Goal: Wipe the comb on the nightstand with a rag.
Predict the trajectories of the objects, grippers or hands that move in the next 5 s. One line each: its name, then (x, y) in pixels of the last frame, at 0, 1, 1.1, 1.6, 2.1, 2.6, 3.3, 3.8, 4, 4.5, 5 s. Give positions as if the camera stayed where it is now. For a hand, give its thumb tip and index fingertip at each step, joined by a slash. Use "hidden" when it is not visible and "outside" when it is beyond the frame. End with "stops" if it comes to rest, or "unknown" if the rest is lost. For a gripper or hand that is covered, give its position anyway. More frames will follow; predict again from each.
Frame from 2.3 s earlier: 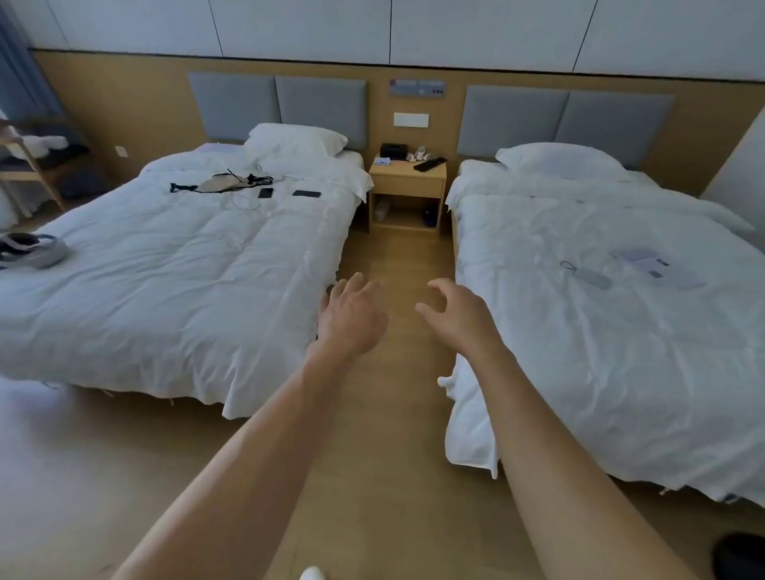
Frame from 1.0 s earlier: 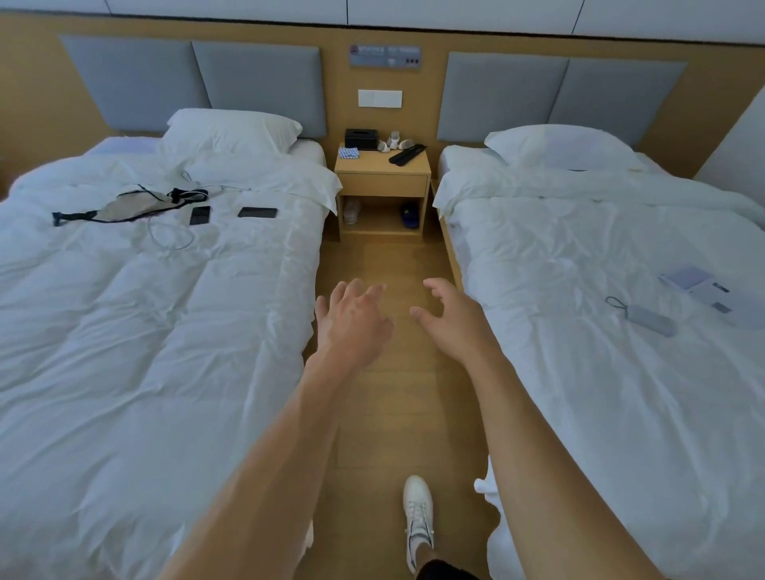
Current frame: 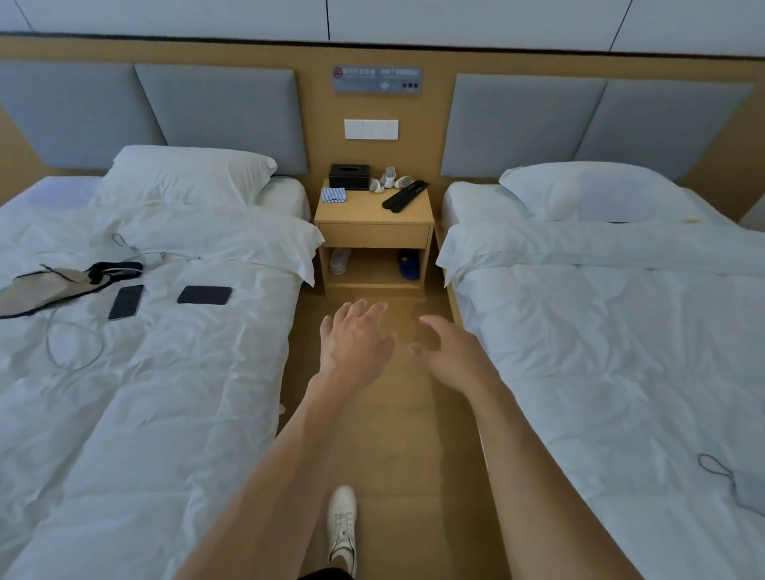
blue and white striped rag: (333, 195) (333, 195) (333, 195) (333, 195) (333, 195) (333, 195) (333, 195) (333, 195) (334, 194) (337, 205) (354, 165)
white brush with loop handle: (375, 185) (375, 185) (375, 185) (375, 185) (375, 185) (375, 185) (375, 185) (375, 185) (375, 187) (378, 186) (378, 156)
left hand: (391, 333)/(383, 300) (371, 202)/(367, 186) (375, 190)/(370, 177) (386, 164)/(383, 153) (378, 155)/(374, 149) (364, 159)/(361, 159) (356, 182)/(351, 182) (347, 190)/(342, 189) (344, 191)/(338, 188) (336, 195)/(335, 192) (351, 157)/(347, 155)
right hand: (409, 343)/(420, 312) (387, 196)/(394, 186) (391, 184)/(397, 176) (403, 155)/(406, 149) (391, 148)/(395, 145) (382, 155)/(386, 158) (386, 186)/(385, 183) (381, 189)/(383, 185) (378, 189)/(382, 186) (376, 187)/(378, 186) (378, 153)/(381, 158)

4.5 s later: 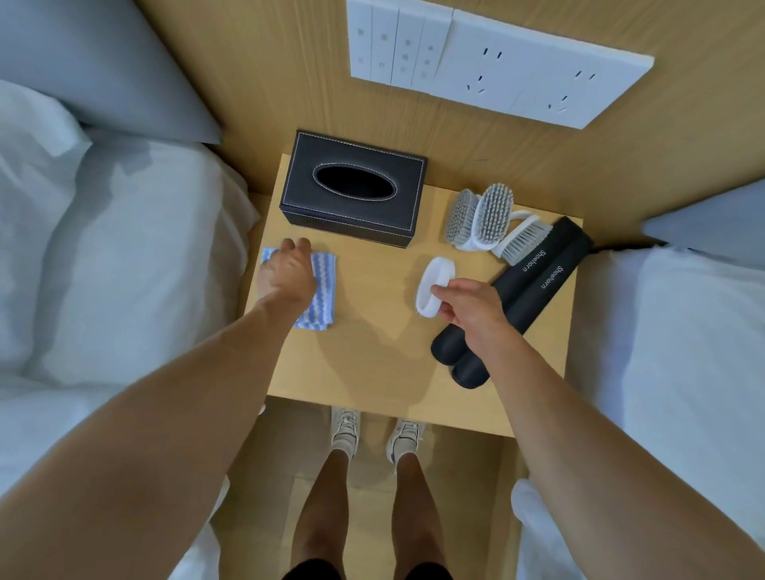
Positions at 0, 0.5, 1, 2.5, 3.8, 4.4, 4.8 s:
blue and white striped rag: (305, 288) (358, 269) (635, 165) outside hidden hidden hidden
white brush with loop handle: (435, 287) (468, 276) (669, 237) hidden hidden hidden hidden
left hand: (301, 274)/(301, 250) (349, 258)/(330, 254) (650, 228)/(763, 102) unknown
right hand: (429, 289)/(435, 289) (473, 277)/(475, 293) (753, 227)/(647, 178) unknown

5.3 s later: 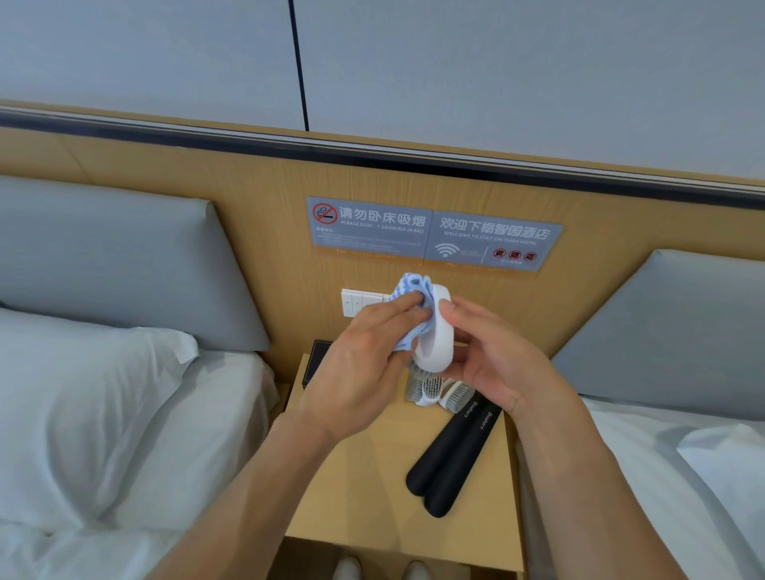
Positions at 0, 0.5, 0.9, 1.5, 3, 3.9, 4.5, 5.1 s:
blue and white striped rag: (411, 305) (422, 313) (427, 377) (421, 364) (374, 308) (370, 307) (378, 338) (366, 346)
white brush with loop handle: (435, 330) (451, 319) (453, 322) (443, 312) (409, 314) (398, 317) (402, 302) (393, 313)
left hand: (400, 342)/(430, 304) (412, 343)/(453, 307) (414, 363)/(448, 329) (429, 345)/(431, 321) (386, 268)/(393, 281) (387, 260)/(372, 292) (392, 339)/(389, 316) (379, 322)/(382, 320)
right hand: (436, 306)/(418, 301) (448, 298)/(427, 289) (446, 297)/(431, 302) (428, 292)/(430, 281) (407, 328)/(419, 255) (400, 328)/(406, 268) (412, 318)/(420, 290) (407, 324)/(404, 304)

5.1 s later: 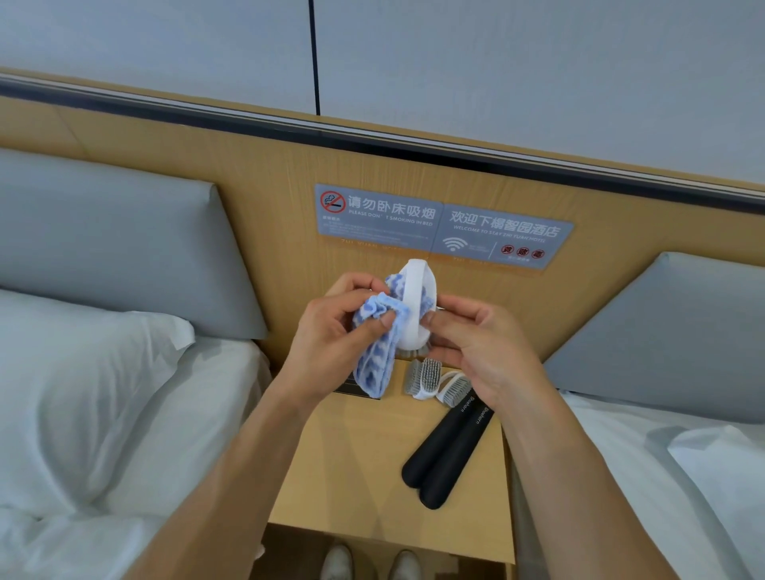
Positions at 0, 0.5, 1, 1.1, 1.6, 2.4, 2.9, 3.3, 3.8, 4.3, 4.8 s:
blue and white striped rag: (378, 338) (371, 333) (331, 372) (320, 380) (316, 421) (312, 417) (326, 406) (326, 409) (363, 372) (398, 339) (407, 340)
white brush with loop handle: (415, 306) (405, 327) (379, 374) (375, 387) (352, 417) (343, 411) stops
white brush with loop handle: (430, 375) (430, 375) (430, 375) (430, 375) (430, 375) (430, 375) (430, 375) (436, 372) (413, 365) (414, 366) (430, 346)
left hand: (392, 315)/(395, 313) (381, 324)/(393, 312) (328, 367)/(327, 335) (314, 377)/(314, 356) (309, 424)/(317, 407) (306, 419)/(311, 404) (320, 409)/(325, 394) (319, 409)/(327, 395) (356, 365)/(358, 355) (399, 338)/(407, 325) (410, 324)/(429, 312)
right hand: (419, 317)/(416, 297) (410, 333)/(407, 319) (384, 380)/(390, 366) (380, 395)/(386, 384) (355, 426)/(361, 423) (347, 415)/(362, 413) (418, 376)/(446, 361) (432, 377)/(442, 361) (422, 365)/(420, 341) (425, 356)/(417, 335) (443, 336)/(433, 317)

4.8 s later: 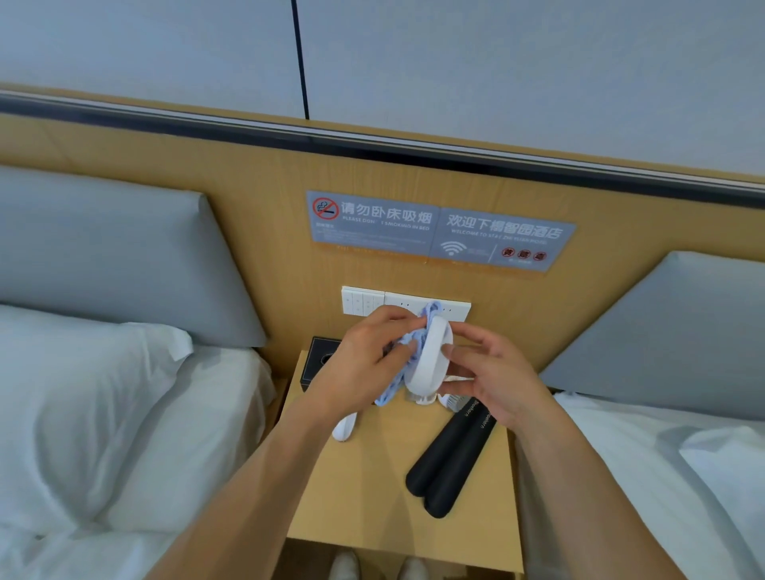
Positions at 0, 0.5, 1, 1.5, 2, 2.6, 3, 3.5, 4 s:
blue and white striped rag: (404, 353) (408, 338) (412, 375) (405, 373) (394, 415) (374, 394) (338, 363) (401, 317) (411, 346)
white brush with loop handle: (429, 358) (429, 353) (442, 358) (432, 367) (440, 363) (424, 339) (404, 350) (393, 369) (429, 352)
left hand: (407, 337)/(427, 322) (391, 338)/(421, 309) (400, 382)/(435, 361) (403, 388)/(434, 352) (431, 402)/(432, 371) (405, 354)/(396, 327) (374, 337)/(391, 319) (388, 324)/(415, 315) (388, 355)/(443, 323)
right hand: (442, 347)/(432, 327) (440, 347)/(429, 312) (451, 350)/(441, 321) (437, 359)/(428, 331) (445, 355)/(436, 325) (428, 344)/(438, 317) (432, 339)/(425, 341) (410, 364)/(399, 324) (438, 337)/(426, 316)

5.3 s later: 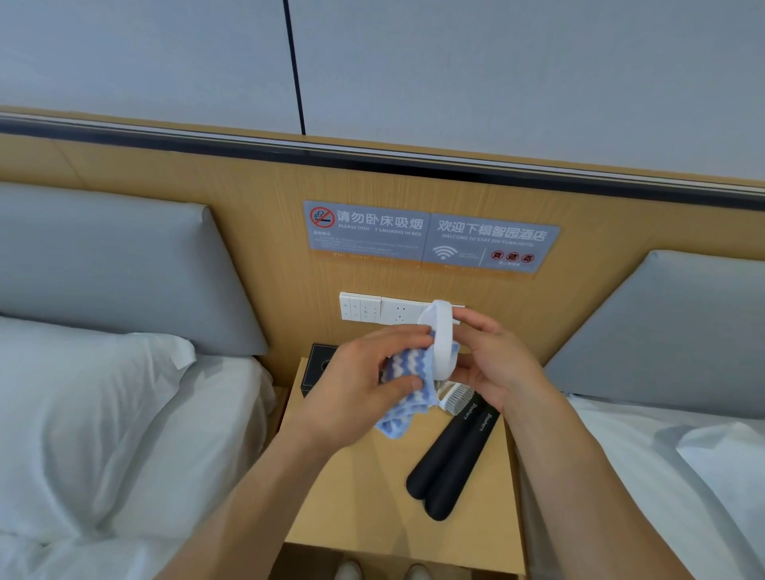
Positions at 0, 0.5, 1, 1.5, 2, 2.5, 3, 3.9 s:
blue and white striped rag: (406, 385) (413, 387) (384, 377) (377, 376) (353, 361) (366, 366) (387, 377) (322, 408)
white brush with loop handle: (440, 341) (433, 340) (422, 329) (419, 331) (406, 346) (410, 347) (418, 342) (390, 424)
left hand: (413, 379)/(432, 339) (435, 371)/(429, 346) (414, 356)/(410, 344) (409, 343)/(405, 343) (400, 303)/(370, 334) (412, 340)/(392, 344) (417, 387)/(404, 364) (328, 396)/(330, 390)
right hand: (439, 325)/(431, 311) (437, 329)/(434, 314) (426, 331)/(427, 300) (420, 332)/(416, 284) (410, 342)/(415, 270) (414, 344)/(424, 292) (423, 343)/(413, 332) (393, 421)/(400, 412)

